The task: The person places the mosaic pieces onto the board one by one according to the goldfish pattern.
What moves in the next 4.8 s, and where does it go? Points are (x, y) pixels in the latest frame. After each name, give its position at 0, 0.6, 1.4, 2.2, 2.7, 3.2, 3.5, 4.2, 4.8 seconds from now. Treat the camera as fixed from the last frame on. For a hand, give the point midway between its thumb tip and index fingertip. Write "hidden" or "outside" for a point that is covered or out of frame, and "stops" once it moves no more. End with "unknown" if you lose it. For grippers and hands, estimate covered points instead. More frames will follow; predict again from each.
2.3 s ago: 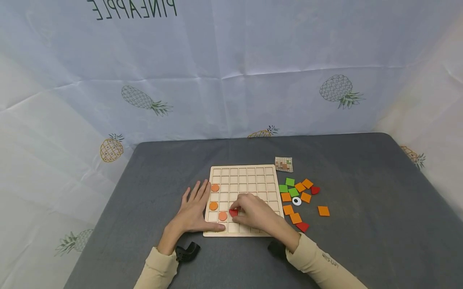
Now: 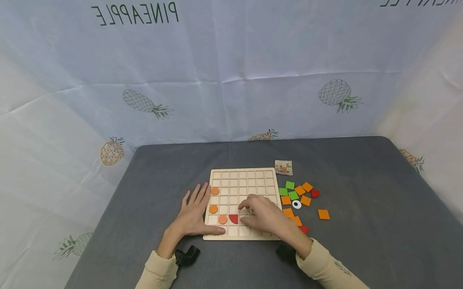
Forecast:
round white eye tile: (297, 205) (297, 205) (297, 205) (296, 206) (296, 205) (295, 205) (296, 205) (284, 198) (262, 200)
right hand: (241, 218) (261, 207) (293, 204) (294, 210) (295, 210) (293, 210) (293, 210) (283, 203) (260, 204)

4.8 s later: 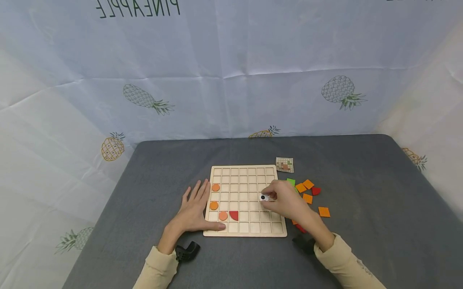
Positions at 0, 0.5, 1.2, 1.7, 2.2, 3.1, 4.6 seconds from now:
round white eye tile: (263, 197) (241, 202) (233, 205) stops
right hand: (261, 201) (238, 207) (230, 211) (230, 210) (232, 211) (245, 207) (315, 216)

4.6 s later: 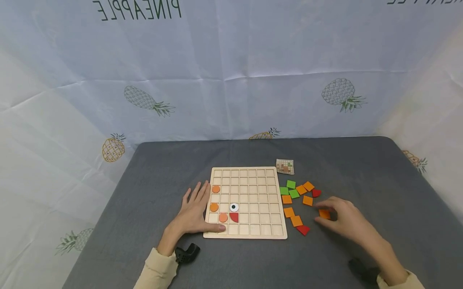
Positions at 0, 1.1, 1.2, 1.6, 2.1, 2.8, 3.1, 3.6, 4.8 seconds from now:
orange square tile: (325, 214) (324, 213) (325, 213) (324, 213) (319, 208) (299, 200) (280, 198) (251, 195) (235, 197)
right hand: (315, 218) (323, 219) (324, 219) (322, 219) (317, 214) (296, 204) (277, 202) (249, 200) (232, 201)

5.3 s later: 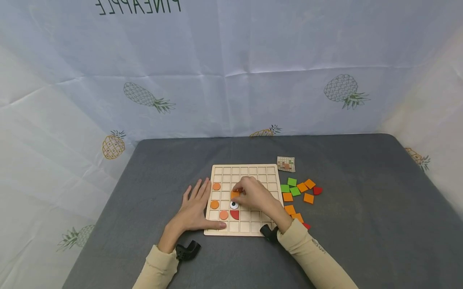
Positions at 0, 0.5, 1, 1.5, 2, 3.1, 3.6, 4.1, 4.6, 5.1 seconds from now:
right hand: (231, 200) (232, 200) (234, 198) (234, 198) (234, 195) (288, 199) (302, 222) (305, 231) (315, 226) (315, 224)

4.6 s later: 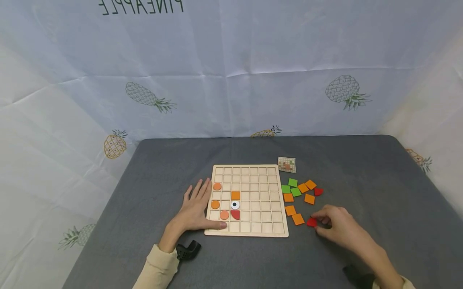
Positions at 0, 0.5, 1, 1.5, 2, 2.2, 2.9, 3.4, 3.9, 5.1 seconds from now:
red quarter-circle tile: (312, 222) (313, 220) (311, 219) (309, 213) (304, 210) (302, 210) (293, 204) (278, 195) (259, 188) (237, 186)
right hand: (316, 227) (316, 225) (314, 224) (310, 219) (305, 216) (304, 215) (293, 211) (278, 199) (260, 191) (237, 190)

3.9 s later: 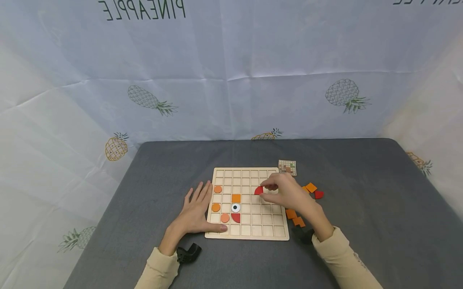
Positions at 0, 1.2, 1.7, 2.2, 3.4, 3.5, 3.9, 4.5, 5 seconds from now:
red quarter-circle tile: (259, 190) (237, 189) stops
right hand: (261, 194) (238, 192) (237, 192) (237, 192) (239, 187) (241, 187) (259, 190) (279, 200) (287, 210)

